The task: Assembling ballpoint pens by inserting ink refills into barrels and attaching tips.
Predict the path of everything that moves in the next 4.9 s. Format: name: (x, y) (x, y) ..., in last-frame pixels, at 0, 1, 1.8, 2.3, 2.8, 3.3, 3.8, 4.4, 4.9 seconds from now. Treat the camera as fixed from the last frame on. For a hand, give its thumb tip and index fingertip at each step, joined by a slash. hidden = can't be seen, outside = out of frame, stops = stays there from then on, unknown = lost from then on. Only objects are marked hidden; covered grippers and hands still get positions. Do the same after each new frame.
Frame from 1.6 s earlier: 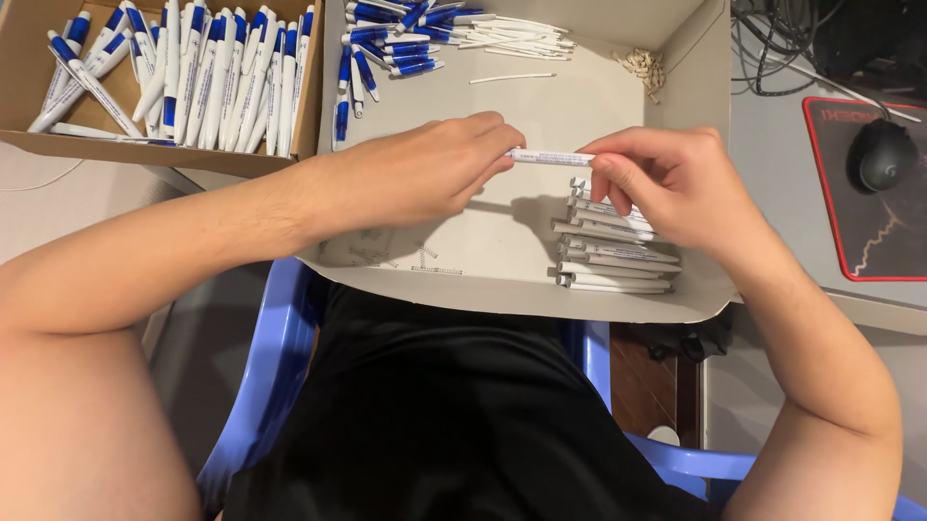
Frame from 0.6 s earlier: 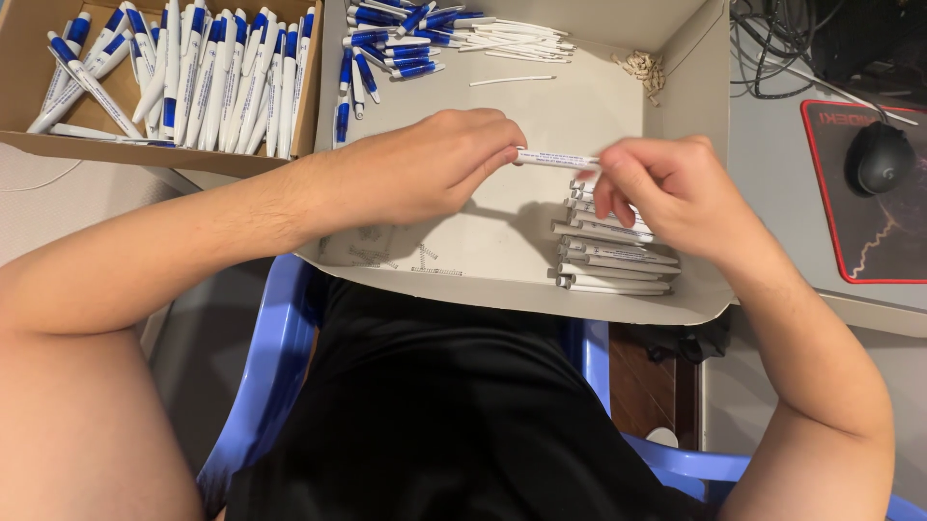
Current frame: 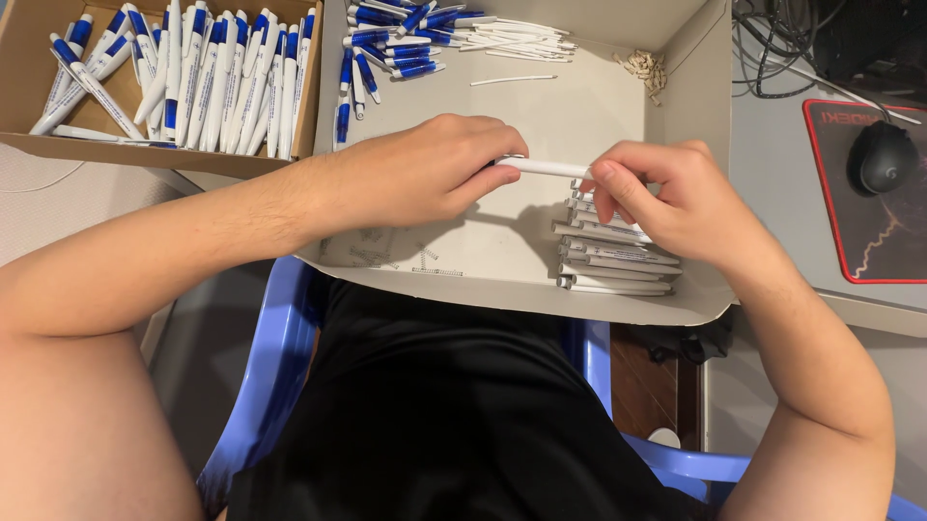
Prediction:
white pen with blue top: (530, 166) (530, 172) (531, 178) (537, 177) (534, 179) (538, 180) (536, 180) (534, 186) (542, 199)
left hand: (515, 165)/(510, 173) (519, 172)/(507, 185) (519, 181)/(501, 189) (522, 175)/(505, 192) (524, 176)/(511, 186) (522, 170)/(512, 186) (524, 176)/(515, 190) (524, 186)/(503, 194) (523, 194)/(518, 198)
right hand: (600, 160)/(587, 197) (591, 176)/(579, 207) (589, 182)/(588, 224) (580, 197)/(563, 209) (585, 193)/(579, 224) (579, 198)/(563, 213) (579, 201)/(563, 211) (587, 192)/(585, 232) (575, 205)/(574, 235)

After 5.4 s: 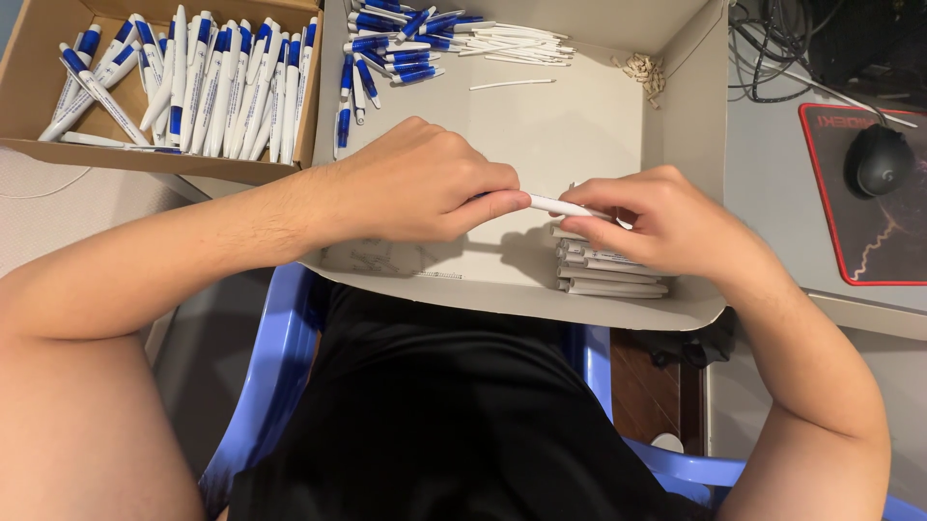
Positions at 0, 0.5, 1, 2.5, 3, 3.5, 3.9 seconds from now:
left hand: (517, 196)/(493, 210) (518, 204)/(517, 204) (516, 212)/(516, 200) unknown
right hand: (572, 219)/(554, 214) (573, 219)/(557, 220) (569, 215)/(575, 241) (622, 200)/(609, 205) (612, 238)/(601, 222) (612, 234)/(635, 240) (604, 233)/(620, 239)

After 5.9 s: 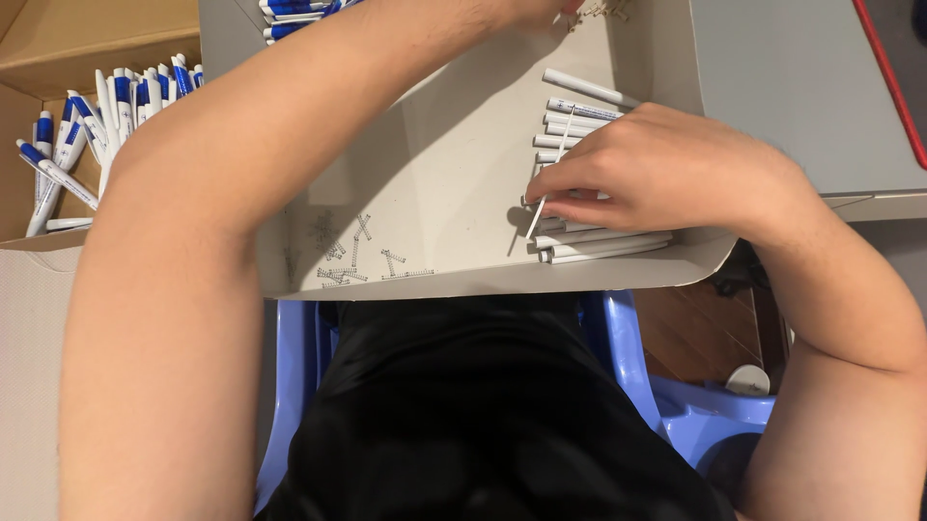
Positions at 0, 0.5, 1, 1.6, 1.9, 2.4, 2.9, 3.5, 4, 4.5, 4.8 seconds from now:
thin white ink refill: (550, 174) (551, 167) (546, 175) (541, 176) (558, 141) (556, 134) (557, 107) (538, 104) (512, 142) (518, 148) (518, 152)
small metal spring: hidden hidden hidden hidden hidden hidden hidden (327, 252) (327, 252) (327, 252) (349, 221)
right hand: (553, 206)/(543, 205) (551, 202)/(542, 197) (550, 205)/(531, 200) (541, 199)/(528, 194) (555, 131)/(537, 138) (552, 121)/(538, 136) (561, 108)/(537, 124) (547, 102)/(524, 113) (526, 134)/(502, 149) (531, 146)/(503, 156) (530, 152)/(502, 159)

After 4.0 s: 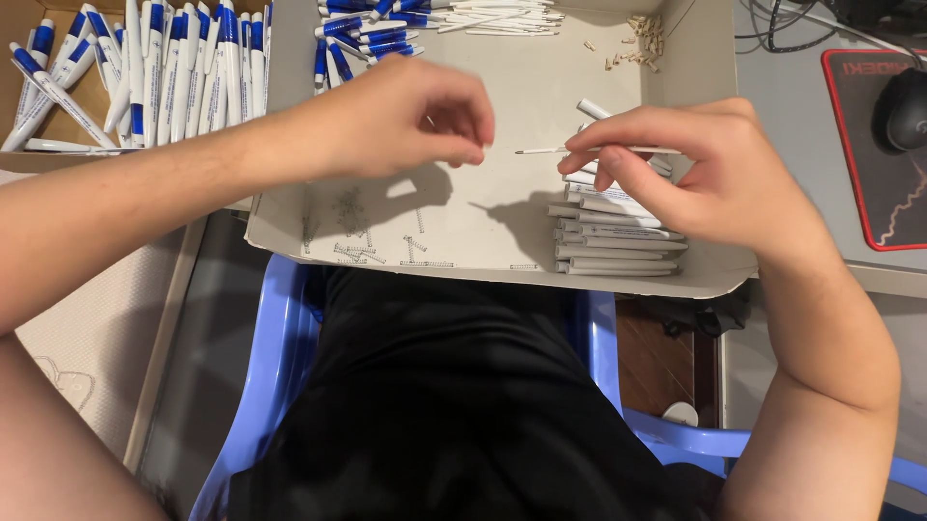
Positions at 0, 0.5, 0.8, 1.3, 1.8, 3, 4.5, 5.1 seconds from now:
thin white ink refill: (597, 151) (595, 158) (594, 161) (604, 151) (592, 156) (608, 146) (493, 85) (477, 81)
white pen barrel: (598, 111) (598, 111) (598, 111) (598, 111) (598, 111) (598, 111) (612, 133) (590, 123)
small metal spring: (420, 221) (420, 221) (450, 194) (501, 147) (517, 154) (571, 140) hidden hidden
left hand: (481, 158)/(483, 151) (375, 157)/(379, 180) (378, 193)/(385, 223) (488, 150)/(482, 151) (498, 157)/(494, 160) (544, 143)/(557, 137) (464, 109)/(463, 112) (468, 114)/(463, 117)
right hand: (604, 146)/(578, 155) (602, 158)/(571, 163) (599, 163)/(570, 165) (618, 147)/(586, 157) (615, 151)/(577, 159) (593, 144)/(595, 155) (610, 110)/(634, 127) (599, 120)/(612, 129)

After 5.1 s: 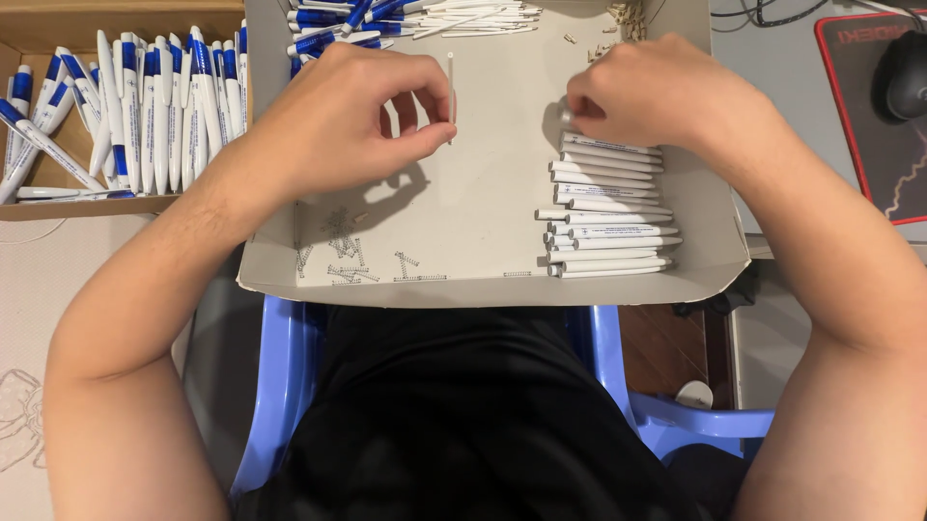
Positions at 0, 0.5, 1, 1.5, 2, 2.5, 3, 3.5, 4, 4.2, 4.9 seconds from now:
thin white ink refill: (450, 95) (441, 59) (465, 91) (454, 107) (489, 134) hidden hidden hidden hidden hidden hidden
white pen barrel: (575, 120) (508, 162) (482, 181) (482, 183) (482, 183) (483, 185) (485, 186) (484, 187) (483, 188) (464, 193) (443, 259)
left hand: (444, 129)/(440, 133) (463, 101)/(454, 104) (478, 135)/(472, 134) (465, 145)/(472, 145) (462, 170)/(443, 159) (338, 209)/(353, 209) (445, 122)/(462, 132) (466, 137)/(484, 142) (470, 148)/(480, 156) (474, 161)/(478, 166) (459, 136)/(464, 150)
right hand: (583, 117)/(598, 124) (509, 160)/(511, 146) (489, 174)/(491, 166) (490, 173)/(487, 164) (495, 176)/(497, 167) (496, 179)/(497, 169) (496, 181)/(492, 166) (494, 184)/(489, 171) (497, 186)/(493, 178) (494, 196)/(497, 200) (456, 261)/(468, 225)

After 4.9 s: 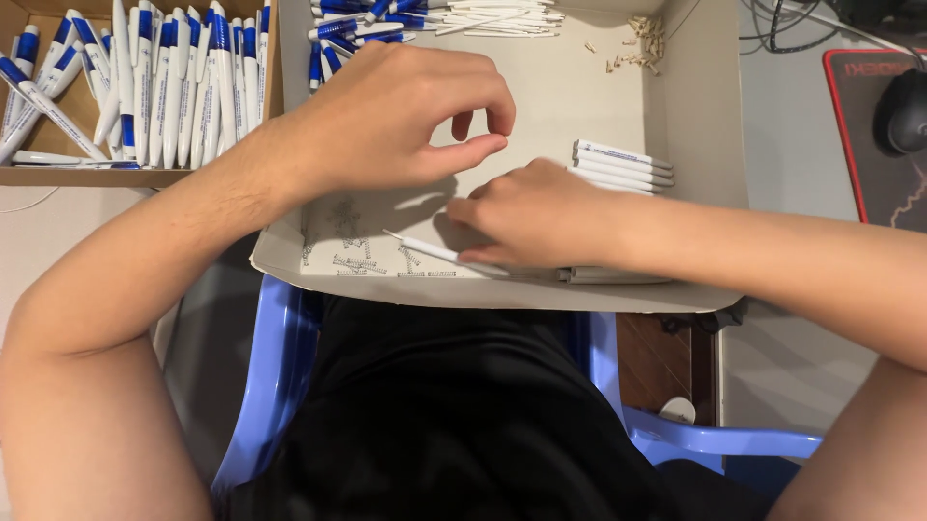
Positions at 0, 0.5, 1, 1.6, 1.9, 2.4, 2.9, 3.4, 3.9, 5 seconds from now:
white pen barrel: (452, 256) (477, 176) (499, 177) stops
blue and white pen top: hidden hidden hidden hidden hidden hidden hidden hidden (354, 123) (517, 148)
left hand: (484, 132)/(488, 147) (489, 79)/(483, 83) (501, 139)/(503, 150) (500, 145)/(502, 153) (502, 152)/(503, 163) (406, 92)/(403, 76) (311, 102)/(324, 107) (312, 137)/(338, 124) (363, 107)/(351, 100) (529, 119)/(485, 140)
right hand: (465, 259)/(478, 224) (499, 214)/(499, 197) (500, 196)/(493, 199) (499, 197)/(492, 200) (500, 198)/(490, 197) (501, 202)/(494, 205) (501, 202)/(493, 204) (503, 202)/(493, 203) stops

